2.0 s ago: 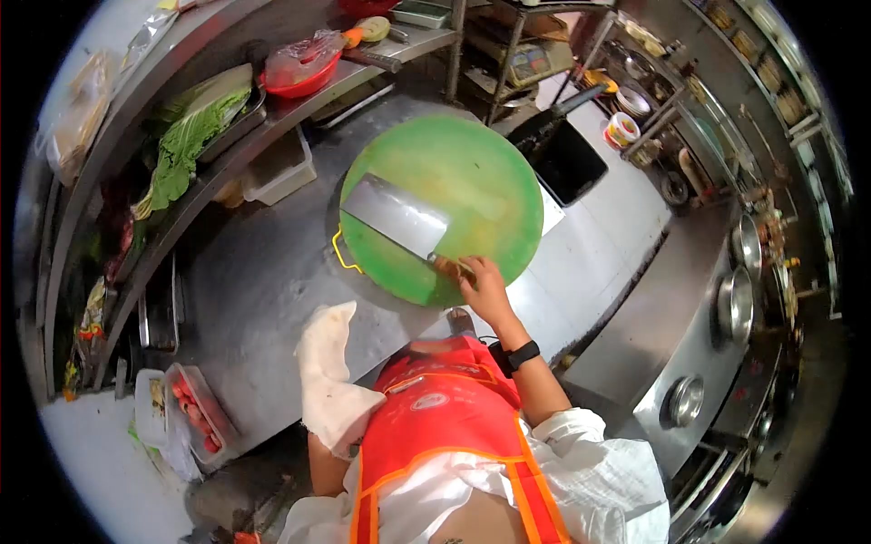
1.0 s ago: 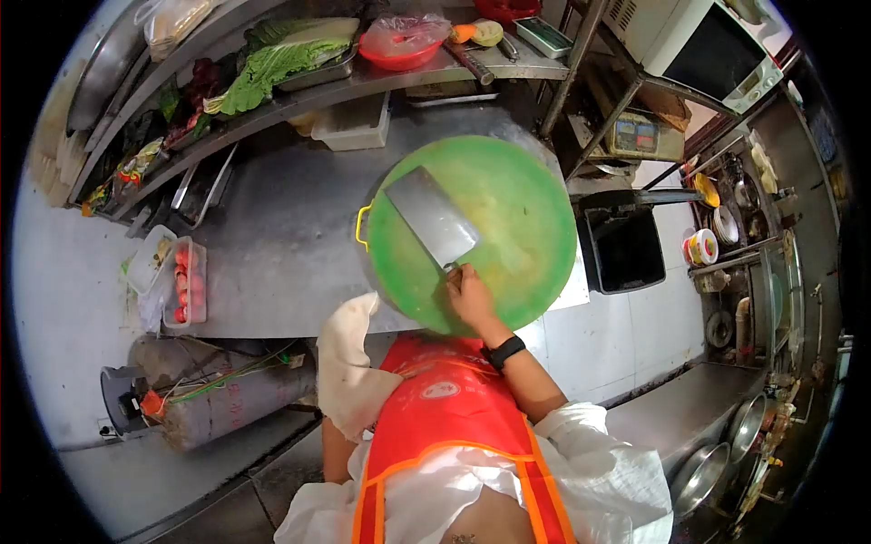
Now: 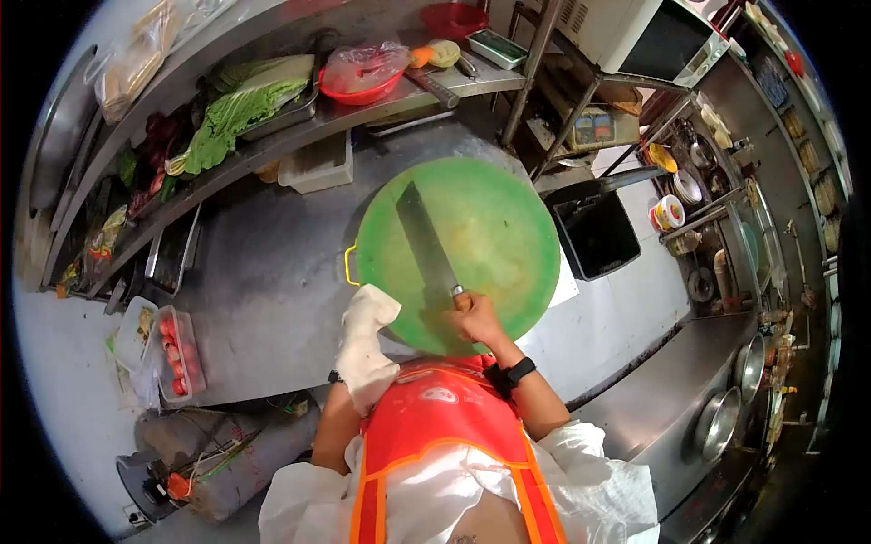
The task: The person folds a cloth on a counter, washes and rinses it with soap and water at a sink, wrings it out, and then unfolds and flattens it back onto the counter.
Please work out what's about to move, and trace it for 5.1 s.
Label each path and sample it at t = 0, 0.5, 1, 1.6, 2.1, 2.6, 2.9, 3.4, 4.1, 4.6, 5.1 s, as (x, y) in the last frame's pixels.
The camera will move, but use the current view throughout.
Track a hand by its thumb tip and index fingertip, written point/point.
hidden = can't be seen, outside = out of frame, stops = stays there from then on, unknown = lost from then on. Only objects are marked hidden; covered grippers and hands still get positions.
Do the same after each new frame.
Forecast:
off-white cloth: (365, 345) (365, 340) (365, 341) (363, 339) (367, 337) (353, 338) (323, 333) (346, 306) (345, 304) (273, 317) (253, 326)
wooden-handled cleaver: (431, 252) (483, 192) (468, 225) (463, 218) (435, 233) (460, 229) (484, 245) (500, 266) (484, 278) (413, 313) (377, 298)
round green cutting board: (457, 254) (457, 254) (457, 254) (457, 254) (457, 254) (457, 254) (457, 254) (457, 254) (455, 259) (376, 277) (346, 271)
left hand: (373, 322)/(373, 321) (369, 324)/(370, 324) (368, 329)/(369, 329) (368, 327)/(369, 329) (380, 305)/(381, 308) (354, 329)/(358, 332) (334, 303)/(338, 311) (360, 280)/(354, 283) (350, 277)/(358, 275) (284, 300)/(289, 292) (270, 317)/(269, 312)
right hand: (450, 312)/(456, 308) (483, 270)/(490, 271) (478, 292)/(486, 290) (480, 284)/(485, 280) (457, 280)/(465, 285) (482, 293)/(487, 288) (502, 310)/(506, 307) (515, 320)/(519, 322) (492, 332)/(496, 338) (420, 369)/(435, 366) (385, 353)/(400, 350)

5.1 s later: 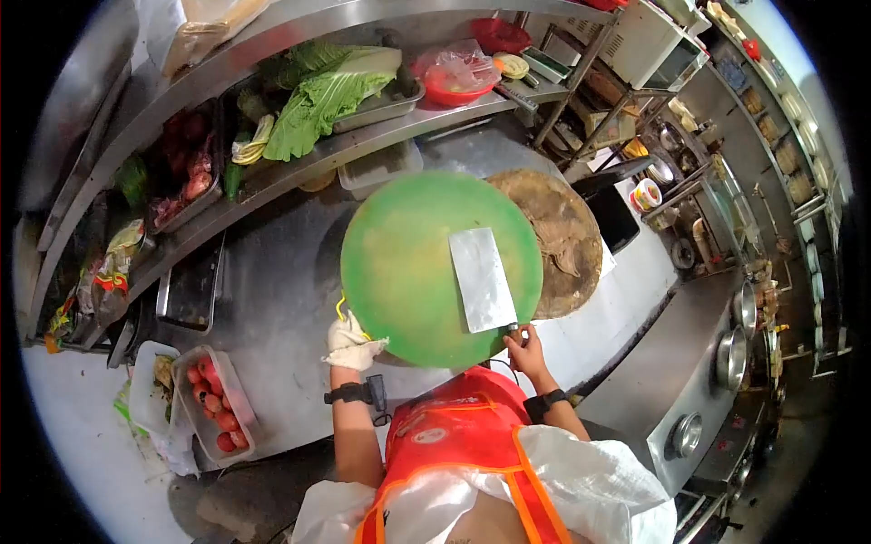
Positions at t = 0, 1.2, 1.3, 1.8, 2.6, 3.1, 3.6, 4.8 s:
off-white cloth: (352, 344) (372, 349) (371, 350) (377, 337) (438, 300) (459, 314) (381, 316) (405, 312)
wooden-handled cleaver: (486, 288) (507, 273) (508, 274) (516, 273) (558, 269) (572, 264) stops
round green cutting board: (441, 269) (456, 269) (455, 271) (465, 262) (515, 249) (530, 248) (533, 247) (539, 241)
left hand: (375, 330)/(371, 324) (393, 340)/(386, 339) (392, 336)/(387, 336) (386, 310)/(388, 315) (457, 277)/(455, 280) (467, 297)/(468, 291) (386, 298)/(385, 292) (375, 344)/(375, 332)
right hand: (506, 338)/(516, 332) (545, 315)/(559, 294) (545, 315)/(559, 293) (548, 315)/(566, 290) (577, 312)/(590, 300) (591, 305)/(604, 307) (591, 305)/(602, 304) (436, 342)/(428, 333)

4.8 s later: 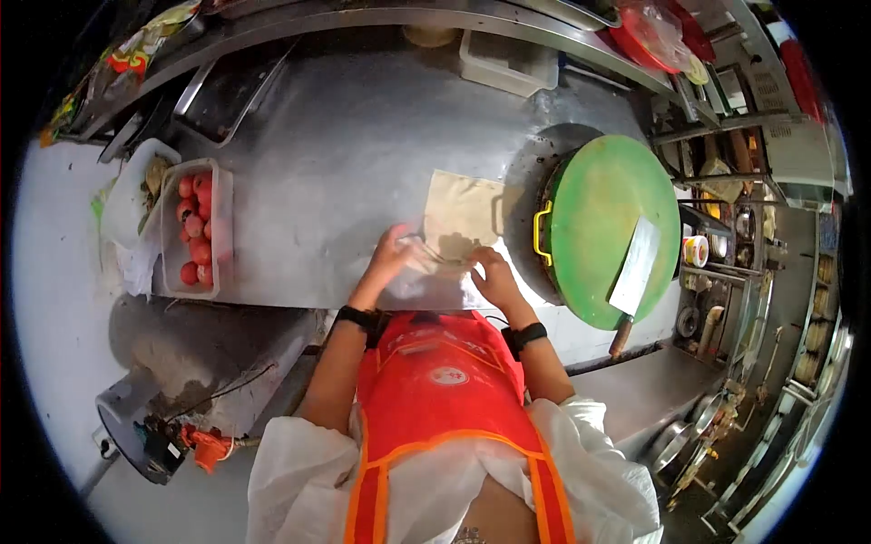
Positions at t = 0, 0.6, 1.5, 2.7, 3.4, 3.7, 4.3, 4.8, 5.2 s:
off-white cloth: (459, 222) (429, 261) (429, 242) (504, 332) (638, 424) (671, 412) (726, 389) (748, 361) (752, 339)
left hand: (408, 239)/(413, 225) (347, 250)/(345, 240) (419, 273)/(402, 238) (510, 338)/(511, 329) (648, 423)/(648, 421) (680, 408)/(681, 409) (727, 384)/(728, 387) (746, 363)/(751, 355) (751, 339)/(752, 336)
right hand: (472, 271)/(469, 257) (442, 281)/(448, 274) (440, 275)/(436, 238) (488, 352)/(485, 320) (628, 425)/(631, 415) (666, 414)/(666, 404) (726, 397)/(724, 386) (749, 361)/(747, 359) (754, 340)/(752, 339)

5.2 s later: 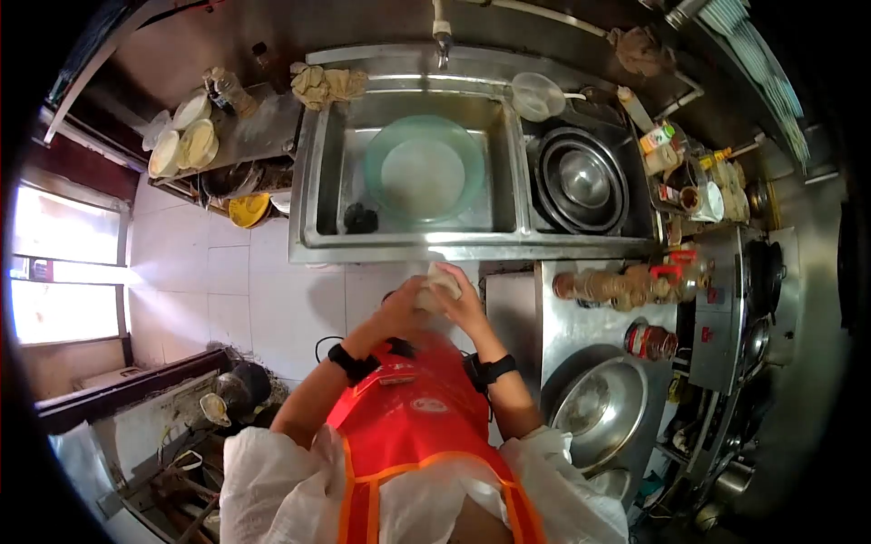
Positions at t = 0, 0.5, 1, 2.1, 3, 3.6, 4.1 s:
off-white cloth: (435, 287) (441, 197) (426, 179) (423, 169) (430, 184) (417, 178) (433, 199)
left hand: (428, 313)/(428, 277) (427, 200)/(424, 183) (431, 193)/(421, 185) (423, 168)/(432, 170) (433, 189)/(421, 189) (413, 183)/(402, 179) (429, 200)/(429, 191)
right hand: (434, 290)/(440, 268) (443, 180)/(441, 189) (431, 183)/(432, 169) (410, 166)/(416, 161) (432, 176)/(435, 183) (429, 166)/(431, 173) (431, 190)/(432, 197)

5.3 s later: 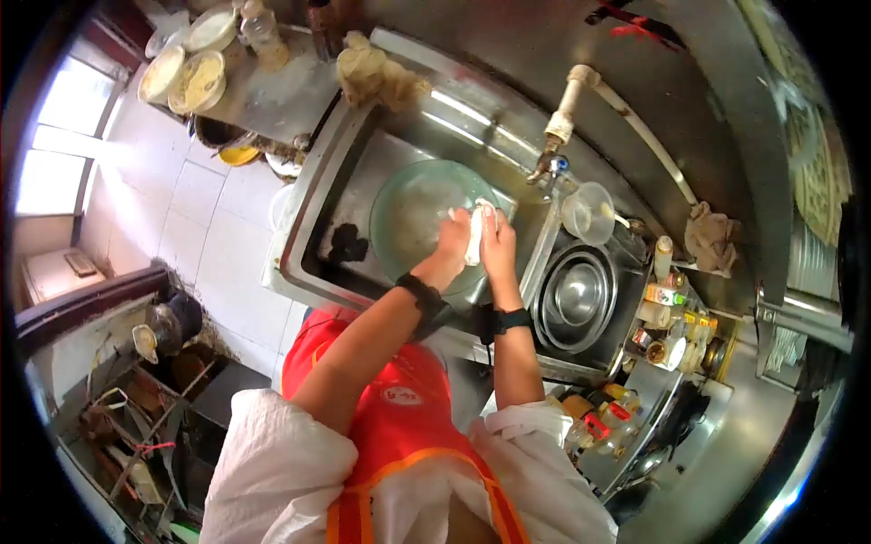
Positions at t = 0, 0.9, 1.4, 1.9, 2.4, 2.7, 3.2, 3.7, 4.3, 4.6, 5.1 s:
off-white cloth: (476, 233) (498, 193) (498, 198) (505, 194) (513, 205) (505, 193) (504, 206) (513, 187) (508, 203) (496, 189) (501, 191)
left hand: (459, 209)/(472, 219) (482, 169)/(495, 175) (486, 173)/(499, 176) (489, 172)/(500, 175) (498, 179)/(515, 183) (495, 191)/(501, 199) (488, 187)/(502, 199) (513, 172)/(505, 173) (513, 196)/(519, 194) (501, 219)/(506, 211) (500, 208)/(490, 210)
right hand: (491, 211)/(484, 213) (550, 179)/(558, 157) (545, 171)/(556, 154) (544, 174)/(554, 156) (549, 197)/(547, 187) (517, 190)/(509, 188) (530, 189)/(513, 190) (534, 190)/(517, 176) (535, 188)/(521, 175) (498, 188)/(494, 181) (510, 180)/(505, 178)

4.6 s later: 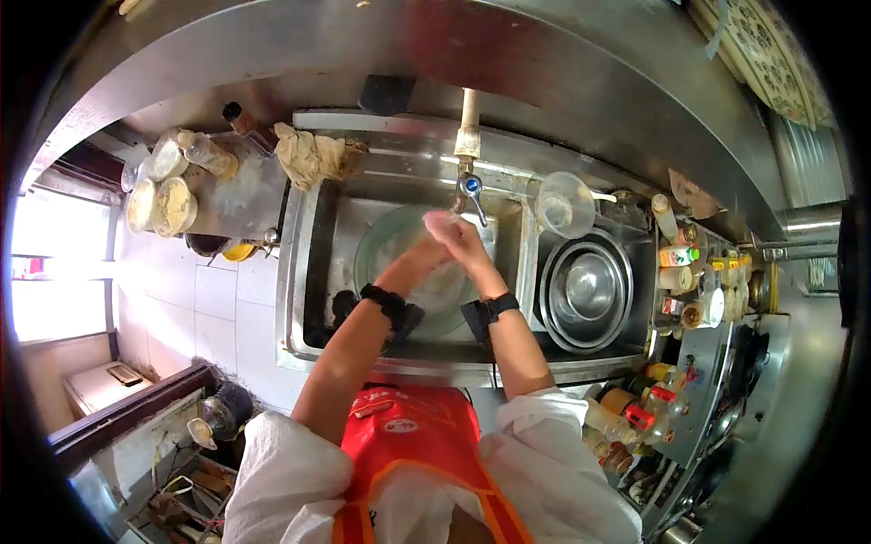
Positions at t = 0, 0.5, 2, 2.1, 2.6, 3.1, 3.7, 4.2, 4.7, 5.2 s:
left hand: (457, 251)/(462, 240) (453, 240)/(447, 244) (450, 241)/(457, 227) (456, 243)/(462, 227) (451, 247)/(443, 244) (460, 244)/(454, 230) (445, 240)/(447, 229) (460, 236)/(460, 215) (457, 239)/(452, 235) (451, 240)/(442, 243)
right hand: (434, 225)/(436, 218) (451, 211)/(448, 210) (439, 207)/(441, 197) (435, 214)/(440, 200) (448, 209)/(444, 215) (450, 208)/(451, 213) (469, 204)/(455, 203) (450, 206)/(445, 205) (468, 200)/(461, 204) (462, 203)/(451, 202)

